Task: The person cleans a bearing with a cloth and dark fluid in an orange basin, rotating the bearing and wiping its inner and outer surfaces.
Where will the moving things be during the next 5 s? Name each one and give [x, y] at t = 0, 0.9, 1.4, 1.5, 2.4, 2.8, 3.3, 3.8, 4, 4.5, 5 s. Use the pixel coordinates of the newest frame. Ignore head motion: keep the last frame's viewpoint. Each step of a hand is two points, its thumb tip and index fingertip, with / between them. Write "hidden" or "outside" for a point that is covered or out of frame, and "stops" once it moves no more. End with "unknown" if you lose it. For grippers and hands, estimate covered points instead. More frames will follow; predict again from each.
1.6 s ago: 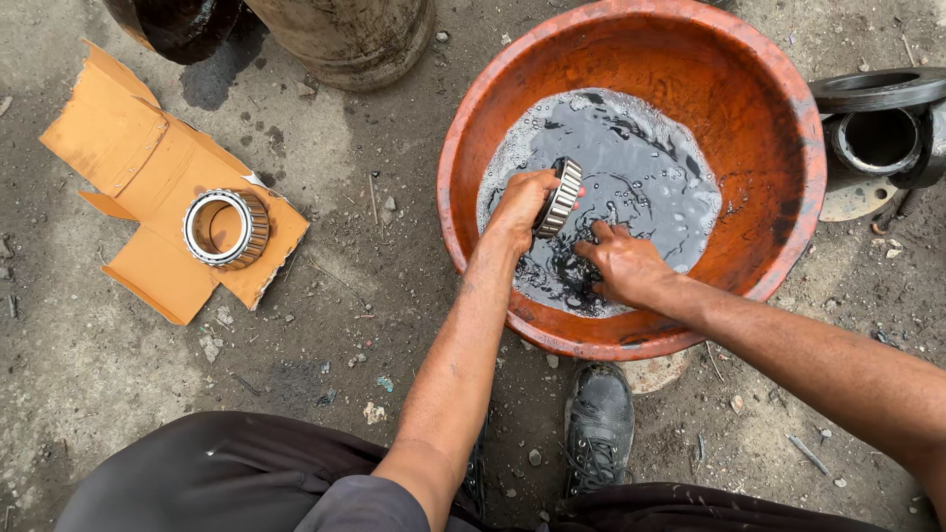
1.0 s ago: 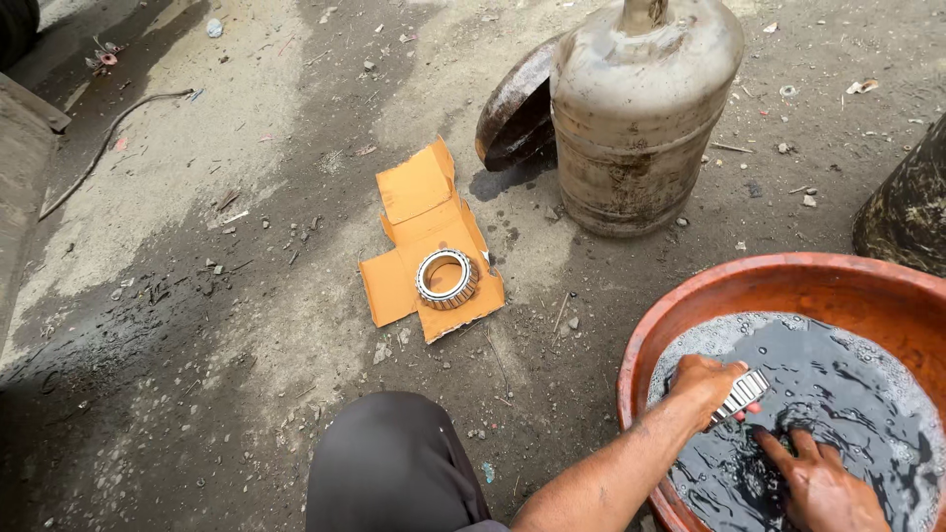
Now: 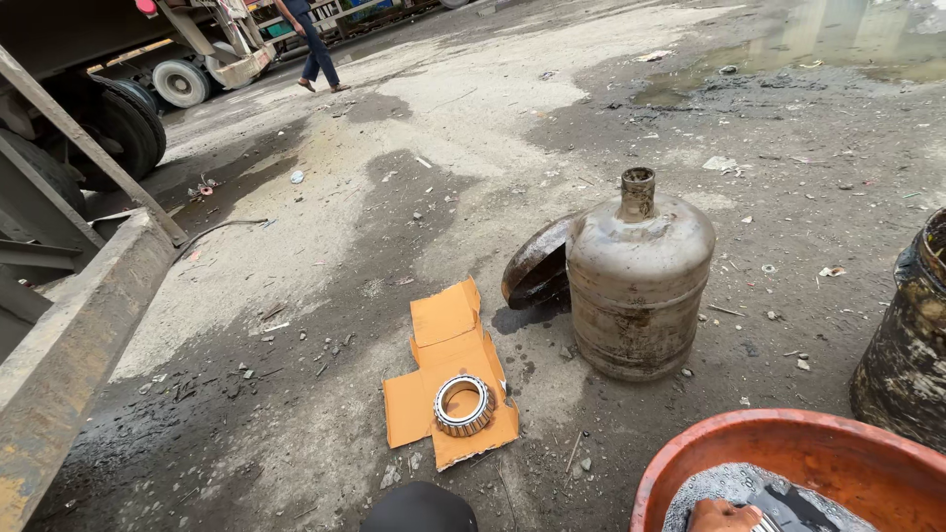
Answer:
steel tapered roller bearing: [766, 525] outside outside outside outside outside outside outside outside outside outside
dark green cleaning cloth: hidden [817, 525] outside outside outside outside outside hidden hidden hidden hidden
left hand: [755, 503]/[758, 517] [766, 511]/[775, 529] [759, 501]/[765, 525] [761, 506]/[769, 528] [761, 519]/outside [763, 530]/outside outside [746, 513]/outside [736, 503]/outside [766, 529]/outside [747, 509]/outside
right hand: [752, 514]/[755, 497] [819, 525]/[822, 516] outside outside outside outside outside outside outside outside outside

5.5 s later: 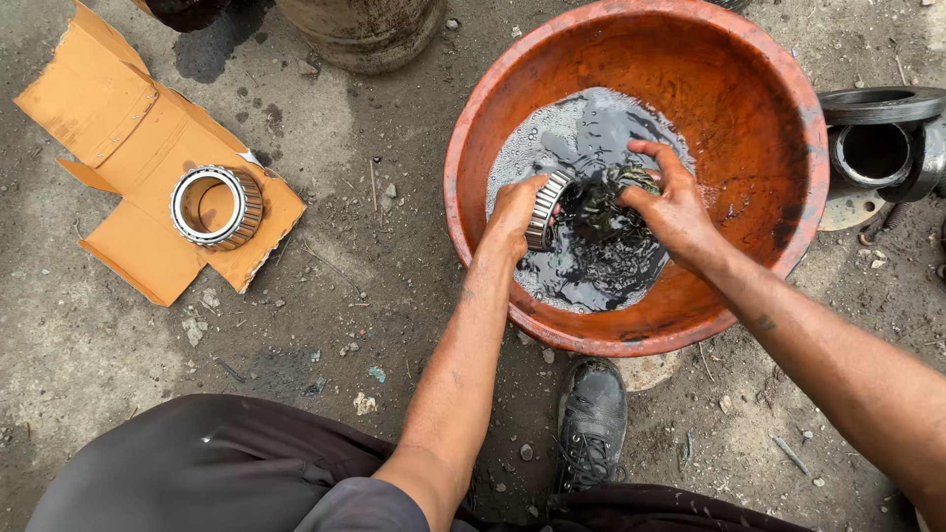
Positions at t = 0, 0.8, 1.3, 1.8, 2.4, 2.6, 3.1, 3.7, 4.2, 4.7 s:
steel tapered roller bearing: [548, 210] [607, 208] [581, 214] [596, 196] [601, 205] [600, 208] [607, 206] [601, 237] [599, 200] [569, 216]
dark green cleaning cloth: [627, 189] [653, 201] [586, 194] [637, 197] [650, 177] [643, 180] [647, 180] [625, 196] [629, 215] [606, 228]
left hand: [540, 174]/[556, 191] [562, 150]/[598, 177] [558, 143]/[581, 180] [535, 142]/[593, 167] [600, 153]/[604, 187] [604, 158]/[606, 194] [611, 155]/[604, 194] [601, 179]/[604, 218] [591, 158]/[597, 184] [571, 194]/[577, 200]
right hand: [627, 198]/[624, 163] [653, 172]/[634, 179] [614, 223]/[579, 166] [607, 215]/[598, 202] [621, 207]/[621, 182] [622, 210]/[632, 183] [623, 208]/[636, 173] [624, 218]/[633, 179] [603, 230]/[604, 230] [614, 272]/[600, 234]

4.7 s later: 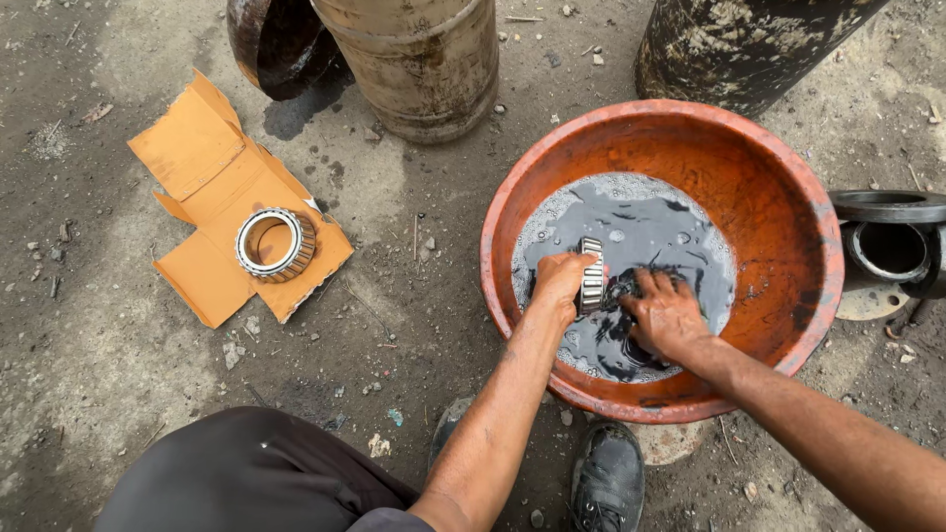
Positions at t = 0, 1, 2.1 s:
left hand: [595, 256]/[600, 261] [578, 236]/[598, 254] [605, 246]/[606, 254]
right hand: [633, 332]/[621, 295] [644, 316]/[634, 282] [649, 311]/[636, 264]

